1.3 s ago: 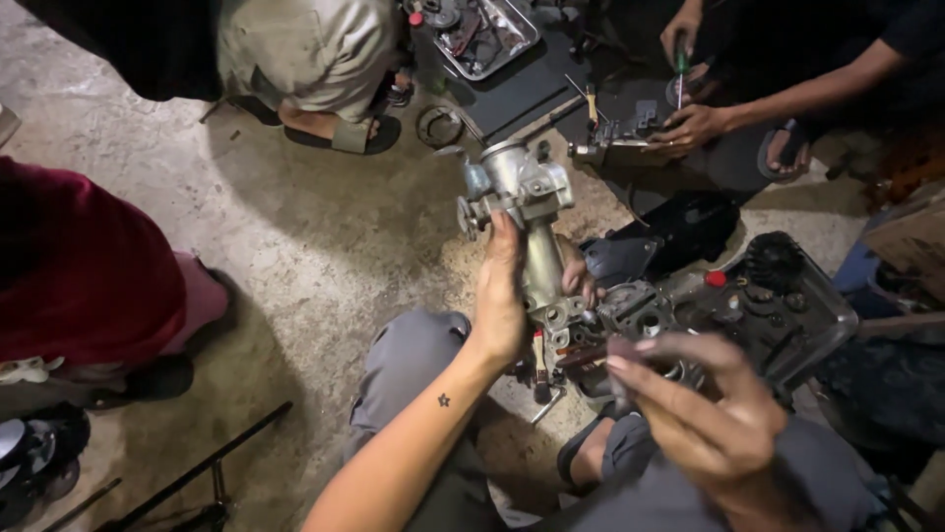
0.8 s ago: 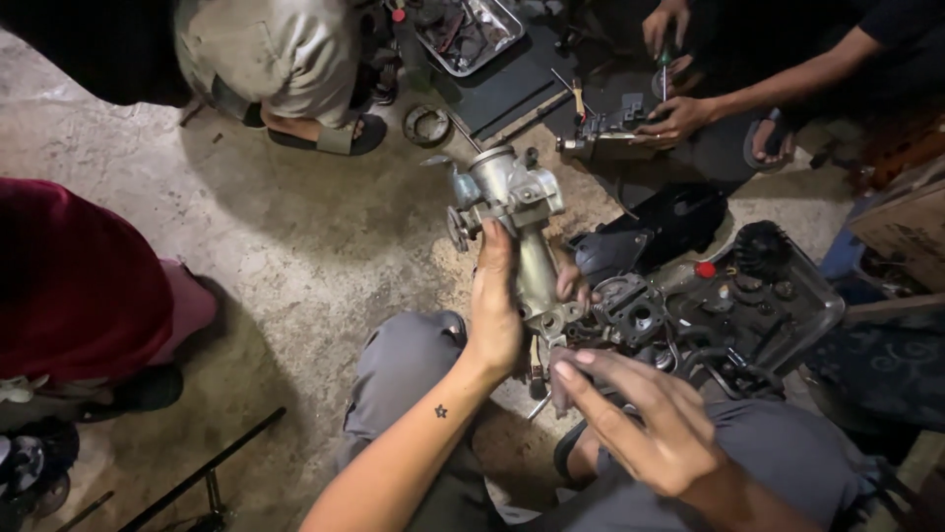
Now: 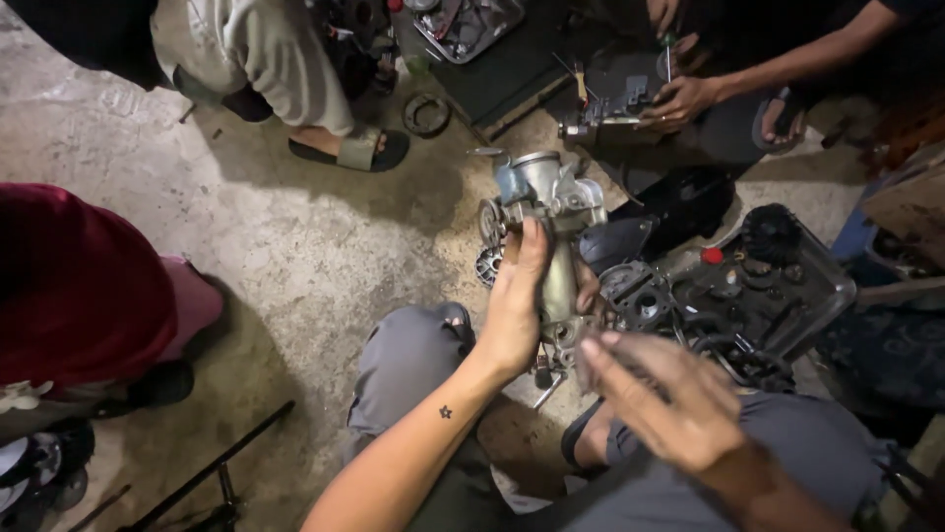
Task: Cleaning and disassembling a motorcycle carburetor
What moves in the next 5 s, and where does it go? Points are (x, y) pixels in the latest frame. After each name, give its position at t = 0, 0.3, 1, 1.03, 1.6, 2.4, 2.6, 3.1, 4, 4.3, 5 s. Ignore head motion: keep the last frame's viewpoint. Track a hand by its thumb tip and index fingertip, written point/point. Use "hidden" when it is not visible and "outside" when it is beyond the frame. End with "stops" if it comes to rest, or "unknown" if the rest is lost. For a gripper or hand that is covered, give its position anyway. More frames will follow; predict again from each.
silver metal carburetor with intake pipe: (552, 236) (552, 241) (525, 221) (526, 221) (534, 226) (542, 229) (528, 222) (519, 219) (523, 225) stops
small folded piece of brown sandpaper: (589, 362) (560, 388) (589, 321) (587, 320) (573, 322) (582, 331) (604, 319) (570, 317) (571, 327) (564, 340) (563, 338)
left hand: (524, 230)/(593, 249) (529, 230)/(575, 291) (501, 220)/(558, 262) (502, 219)/(555, 259) (511, 222)/(565, 264) (522, 214)/(579, 260) (500, 219)/(557, 249) (483, 219)/(548, 249) (497, 225)/(558, 271) (498, 223)/(561, 262) (503, 225)/(555, 262)
right hand: (589, 373)/(591, 356) (568, 410)/(563, 375) (597, 346)/(608, 275) (594, 345)/(602, 288) (575, 338)/(589, 309) (586, 325)/(591, 308) (602, 321)/(620, 294) (576, 345)/(575, 328) (570, 360)/(570, 342) stops

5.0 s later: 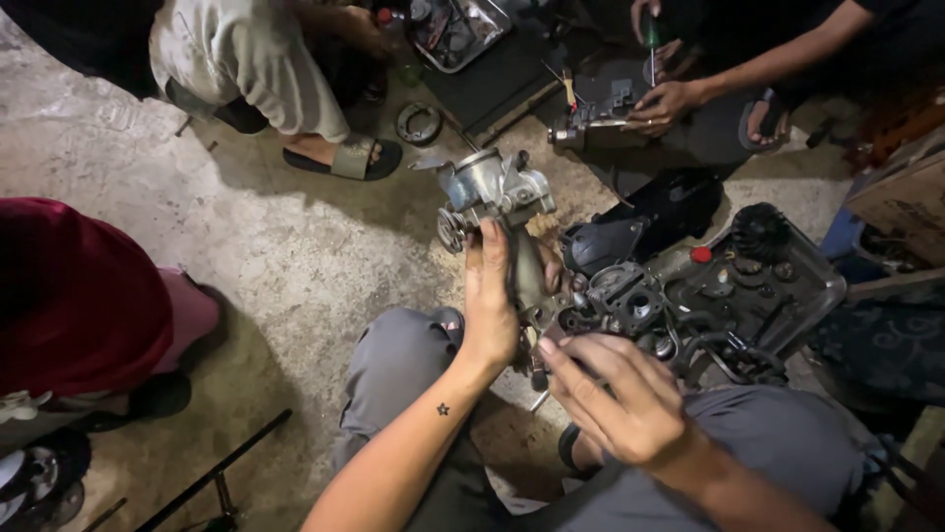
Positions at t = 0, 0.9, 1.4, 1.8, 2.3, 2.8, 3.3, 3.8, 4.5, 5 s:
silver metal carburetor with intake pipe: (512, 231) (511, 230) (527, 231) (533, 234) (536, 234) (534, 233) (515, 225) stops
small folded piece of brown sandpaper: (552, 338) (581, 328) (568, 326) (563, 333) (556, 333) (560, 324) (585, 329) (582, 326) stops
left hand: (489, 228)/(541, 264) (472, 223)/(535, 227) (497, 226)/(555, 232) (509, 223)/(562, 273) (514, 220)/(553, 249) (509, 219)/(553, 258) (483, 209)/(554, 217) (499, 214)/(559, 238) (498, 213)/(536, 235) (505, 218)/(539, 231)
right hand: (556, 361)/(557, 340) (587, 357)/(587, 320) (570, 342)/(570, 310) (558, 351)/(556, 330) (554, 348)/(550, 328) (555, 344)/(553, 320) (572, 331)/(569, 319) (564, 326)/(561, 343) (557, 321)/(561, 349) (558, 323)/(562, 353)

